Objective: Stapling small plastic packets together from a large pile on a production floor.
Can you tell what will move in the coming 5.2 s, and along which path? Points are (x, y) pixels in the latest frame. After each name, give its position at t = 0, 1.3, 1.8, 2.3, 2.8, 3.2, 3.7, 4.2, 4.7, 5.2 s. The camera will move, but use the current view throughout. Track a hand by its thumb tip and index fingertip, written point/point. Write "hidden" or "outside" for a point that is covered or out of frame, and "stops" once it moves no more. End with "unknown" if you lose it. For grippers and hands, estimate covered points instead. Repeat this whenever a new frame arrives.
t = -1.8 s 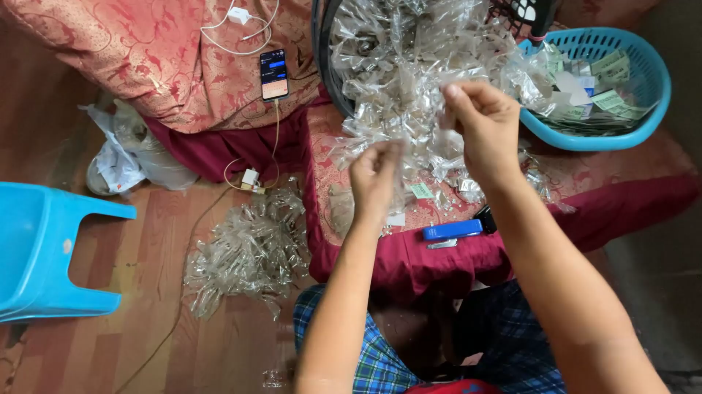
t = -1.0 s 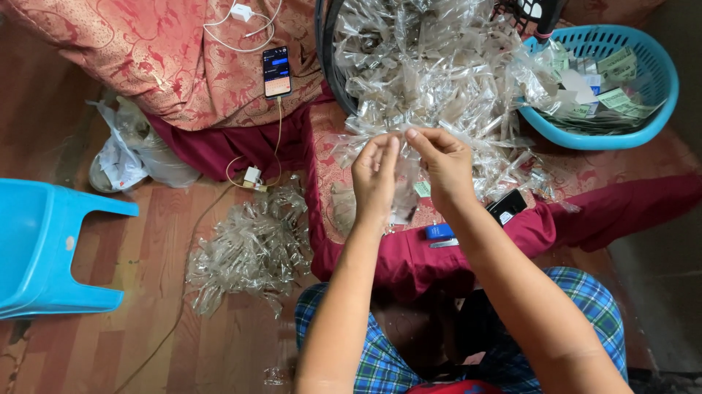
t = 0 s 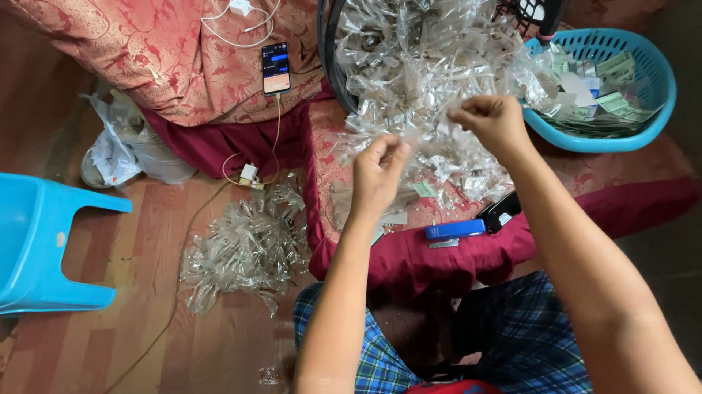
bunch of clear plastic packets: (404, 175) (414, 177) (425, 180) (404, 171) (380, 176) (423, 184) (415, 185) (416, 186) (428, 185) (486, 152)
left hand: (406, 145)/(410, 148) (413, 144)/(417, 150) (434, 151)/(434, 153) (404, 142)/(409, 148) (357, 139)/(362, 133) (440, 162)/(440, 160) (419, 150)/(421, 153) (426, 150)/(429, 150) (432, 155)/(441, 159) (433, 172)/(439, 178)
right hand: (446, 116)/(455, 111) (406, 146)/(414, 125) (418, 134)/(421, 140) (461, 160)/(470, 147) (463, 118)/(466, 104) (425, 132)/(429, 126) (446, 124)/(448, 124) (412, 141)/(412, 138) (431, 144)/(428, 139) (546, 109)/(540, 114)

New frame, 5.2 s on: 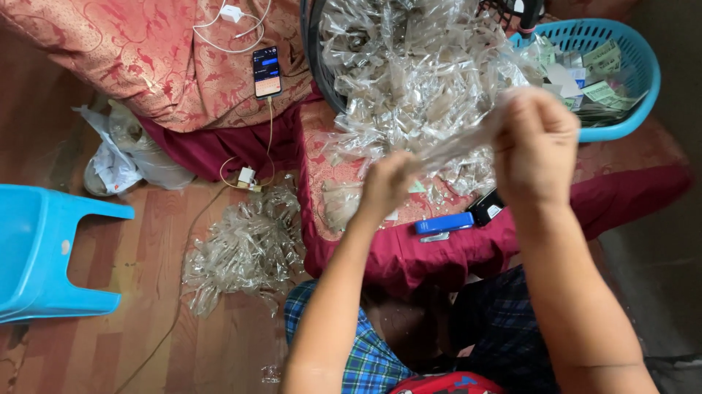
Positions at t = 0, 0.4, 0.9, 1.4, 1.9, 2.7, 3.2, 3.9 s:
blue stapler: (444, 223) (444, 223) (444, 223) (444, 223) (444, 223) (431, 141) (414, 125) (420, 119)
bunch of clear plastic packets: (461, 142) (500, 164) (396, 196) (390, 181) (408, 182) (394, 183) (403, 181) (415, 187)
green and white label card: (416, 187) (388, 164) (348, 132) (384, 125) (406, 136) (396, 140) (399, 146) (414, 143)
left hand: (415, 165)/(420, 171) (419, 207)/(418, 189) (330, 139)/(329, 136) (375, 146)/(374, 137) (391, 151)/(387, 171) (389, 153)/(384, 165) (396, 151)/(396, 166) (408, 160)/(409, 162)
right hand: (508, 98)/(503, 103) (501, 108)/(501, 105) (378, 149)/(382, 141) (377, 140)/(423, 98) (389, 148)/(396, 141) (412, 157)/(411, 143) (427, 88)/(419, 118) (460, 73)/(432, 109)

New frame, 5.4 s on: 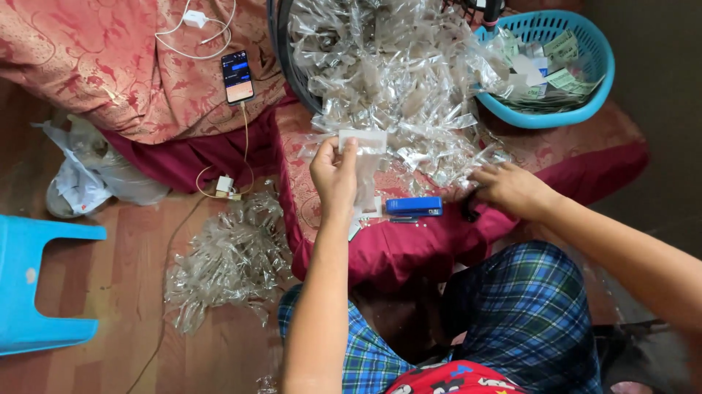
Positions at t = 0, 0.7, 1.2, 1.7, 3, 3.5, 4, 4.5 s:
black hole punch: (472, 206) (405, 173) (425, 161) (461, 204) (487, 151) stops
bunch of clear plastic packets: (364, 175) (373, 195) (376, 192) (269, 168) (236, 254) stops
green and white label card: (363, 141) (375, 159) (389, 164) (212, 137) (239, 266) stops
bunch of clear plastic packets: hidden hidden hidden hidden (389, 134) (386, 121) (387, 137) (376, 148)
left hand: (353, 141)/(354, 145) (372, 154)/(375, 161) (372, 151)/(377, 155) (195, 157)/(200, 159) (383, 134)/(381, 132) (367, 121)/(371, 110) (374, 114)/(337, 85) (372, 117)/(362, 105)
right hand: (488, 200)/(481, 198) (405, 171)/(400, 155) (424, 163)/(416, 138) (463, 195)/(447, 181) (408, 138)/(395, 141) (421, 119)/(412, 106) (378, 148)/(377, 147) (367, 160)/(365, 161)

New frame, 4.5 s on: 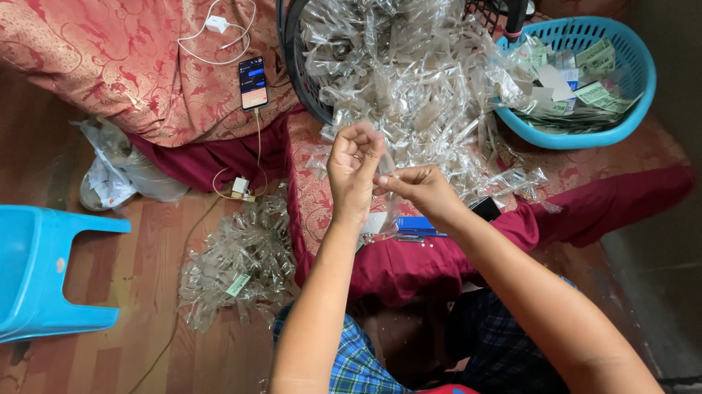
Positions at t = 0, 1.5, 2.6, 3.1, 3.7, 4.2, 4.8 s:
bunch of clear plastic packets: (384, 170) (389, 169) (377, 168) (389, 163) (392, 158) (406, 166) (392, 169)
left hand: (380, 139)/(370, 126) (392, 147)/(370, 138) (362, 147)/(366, 137) (390, 153)/(382, 136) (376, 153)/(373, 153) (397, 167)/(408, 155) (380, 156)/(381, 147)
right hand: (374, 181)/(372, 181) (390, 171)/(392, 178) (384, 167)/(380, 160) (385, 177)/(386, 165) (397, 156)/(391, 156) (393, 161)/(387, 158) (415, 151)/(399, 136)

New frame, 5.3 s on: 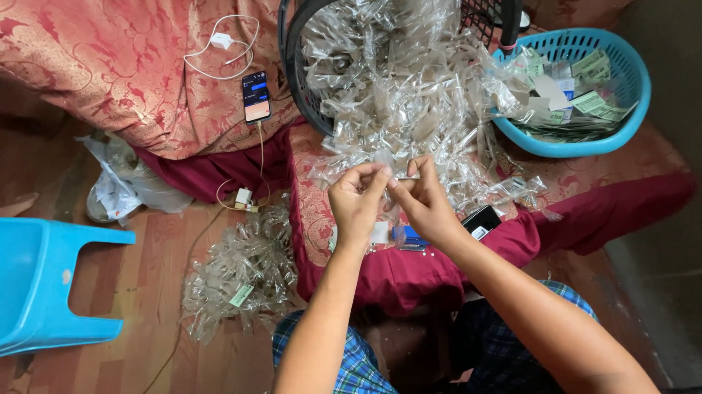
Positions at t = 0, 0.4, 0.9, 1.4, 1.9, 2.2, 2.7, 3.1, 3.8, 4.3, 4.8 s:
bunch of clear plastic packets: (389, 192) (386, 194) (396, 201) (372, 187) (400, 195) (404, 201) (373, 184) (380, 193) (369, 196) (378, 195) (383, 189)
left hand: (389, 168)/(385, 167) (378, 168)/(344, 140) (397, 171)/(380, 142) (367, 161)/(375, 162) (401, 184)/(403, 185) (404, 175)/(408, 177) (363, 161)/(372, 162) (374, 160)/(381, 164) (364, 164)/(370, 170) (376, 168)/(381, 173) (380, 172)/(385, 176)
right hand: (390, 183)/(404, 175) (383, 192)/(400, 180) (390, 166)/(393, 163) (427, 182)/(423, 174) (395, 164)/(404, 162) (400, 136)/(400, 117) (374, 161)/(379, 146) (373, 152)/(375, 149) (438, 148)/(445, 135) (442, 132)/(450, 122) (399, 187)/(387, 175)

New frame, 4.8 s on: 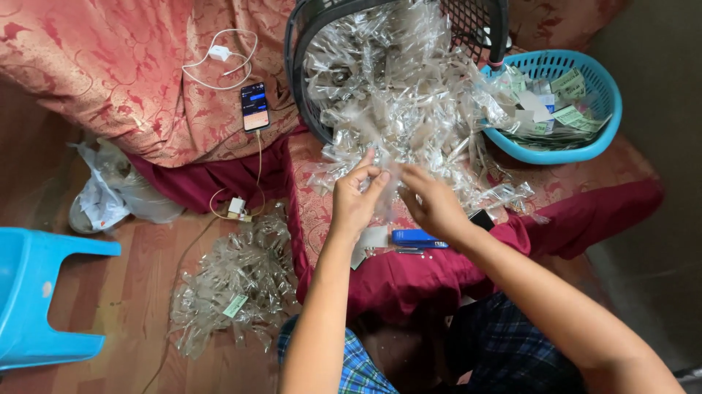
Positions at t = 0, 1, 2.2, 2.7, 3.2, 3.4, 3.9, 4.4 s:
bunch of clear plastic packets: (387, 192) (387, 187) (392, 194) (372, 176) (388, 200) (390, 193) (443, 194) (451, 181)
left hand: (386, 174)/(390, 179) (379, 168)/(385, 171) (392, 170)/(396, 176) (368, 162)/(374, 165) (379, 166)/(385, 166) (382, 163)/(395, 166) (375, 230)/(375, 218) (372, 220)/(364, 212)
right hand: (401, 190)/(390, 179) (391, 169)/(400, 166) (453, 143)/(473, 140) (402, 133)/(405, 133) (376, 161)/(377, 156) (386, 155)/(388, 153) (446, 145)/(445, 146) (455, 141)/(454, 140)

